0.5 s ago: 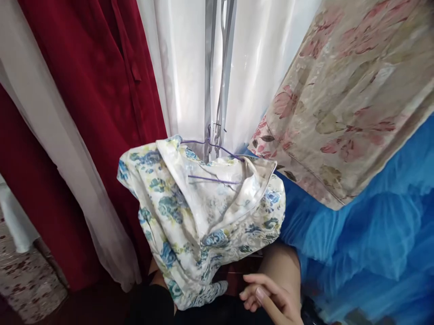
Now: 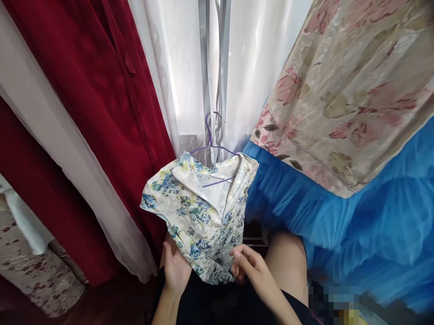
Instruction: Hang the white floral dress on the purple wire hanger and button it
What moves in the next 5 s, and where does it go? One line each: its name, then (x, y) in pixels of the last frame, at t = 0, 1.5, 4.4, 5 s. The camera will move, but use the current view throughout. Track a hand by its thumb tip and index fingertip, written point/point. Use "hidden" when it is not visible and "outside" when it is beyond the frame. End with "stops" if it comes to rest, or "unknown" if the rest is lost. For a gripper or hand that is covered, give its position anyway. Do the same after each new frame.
white floral dress: hidden (213, 211) (260, 240) (208, 211)
right hand: (234, 249)/(230, 256) (219, 237)/(223, 254) (276, 192)/(287, 192) (226, 154)/(227, 163)

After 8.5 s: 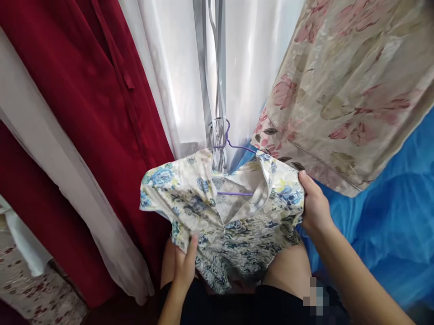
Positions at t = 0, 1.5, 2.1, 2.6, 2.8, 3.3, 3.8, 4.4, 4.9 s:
white floral dress: (224, 221) (228, 207) (233, 210) (230, 204) (230, 201) (252, 212) (265, 248) (245, 279) (252, 257)
left hand: (193, 236)/(188, 224) (240, 258)/(247, 256) (228, 189)/(231, 176) (178, 162)/(181, 167) unknown
right hand: (298, 171)/(290, 174) (242, 209)/(243, 220) (239, 176)/(240, 184) (228, 194)/(236, 202) (222, 204)/(228, 212) (279, 225)/(277, 229) (260, 228)/(242, 225) (267, 281)/(258, 285) (280, 249)/(283, 250)

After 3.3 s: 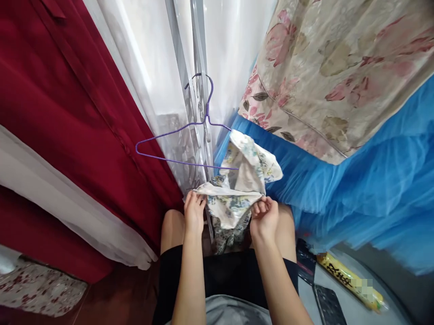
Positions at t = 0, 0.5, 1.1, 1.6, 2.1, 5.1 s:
white floral dress: (237, 188) (250, 223) (229, 255) (237, 232) (199, 187) hidden
left hand: (195, 191)/(196, 194) (250, 208)/(256, 207) (239, 228)/(246, 232) (180, 214)/(184, 214) (159, 162)/(155, 164) unknown
right hand: (264, 198)/(262, 203) (245, 203)/(228, 203) (251, 256)/(242, 258) (265, 224)/(268, 225) (226, 161)/(223, 162) unknown

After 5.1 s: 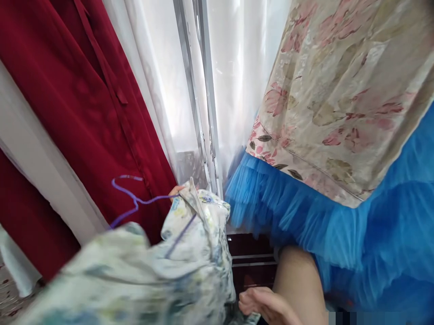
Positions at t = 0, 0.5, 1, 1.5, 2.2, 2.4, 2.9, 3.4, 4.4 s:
white floral dress: hidden hidden (203, 237) (200, 234) (209, 226) (214, 224) (212, 224) (208, 227) (231, 252)

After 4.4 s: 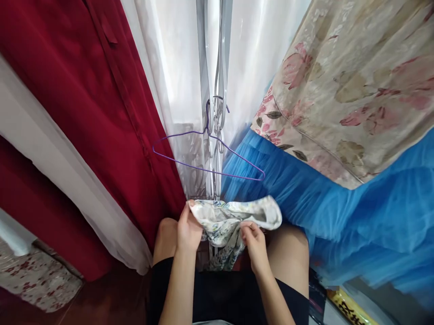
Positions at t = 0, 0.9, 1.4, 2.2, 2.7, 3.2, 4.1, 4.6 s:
white floral dress: (229, 226) (241, 262) (251, 267) (270, 226) (273, 220) (227, 211) (209, 195) (214, 200)
left hand: (191, 201)/(196, 208) (243, 246)/(252, 257) (235, 239)/(223, 239) (281, 286)/(272, 250) (257, 265)/(255, 267) unknown
right hand: (241, 223)/(242, 227) (246, 258)/(250, 272) (260, 265)/(247, 241) (273, 180)/(282, 181) (288, 169)/(291, 171) (243, 145)/(242, 143) (233, 151)/(229, 152) (269, 155)/(257, 172)

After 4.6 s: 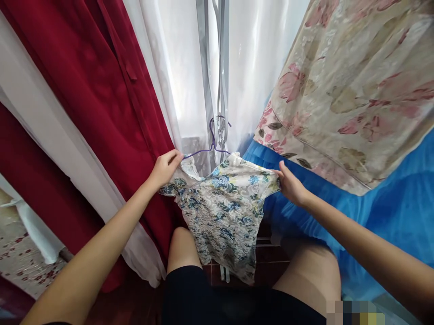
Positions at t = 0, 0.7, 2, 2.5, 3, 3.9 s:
white floral dress: (222, 208) (221, 228) (231, 216) (234, 216) (230, 215) (223, 213)
purple wire hanger: (214, 156) (172, 164) (230, 153) (232, 151) (234, 158) (234, 158)
left hand: (184, 153)/(183, 161) (169, 142)/(174, 160) (194, 215)/(193, 204) unknown
right hand: (272, 163)/(262, 180) (242, 212)/(245, 217) (293, 162)/(288, 163) (300, 154)/(293, 158) unknown

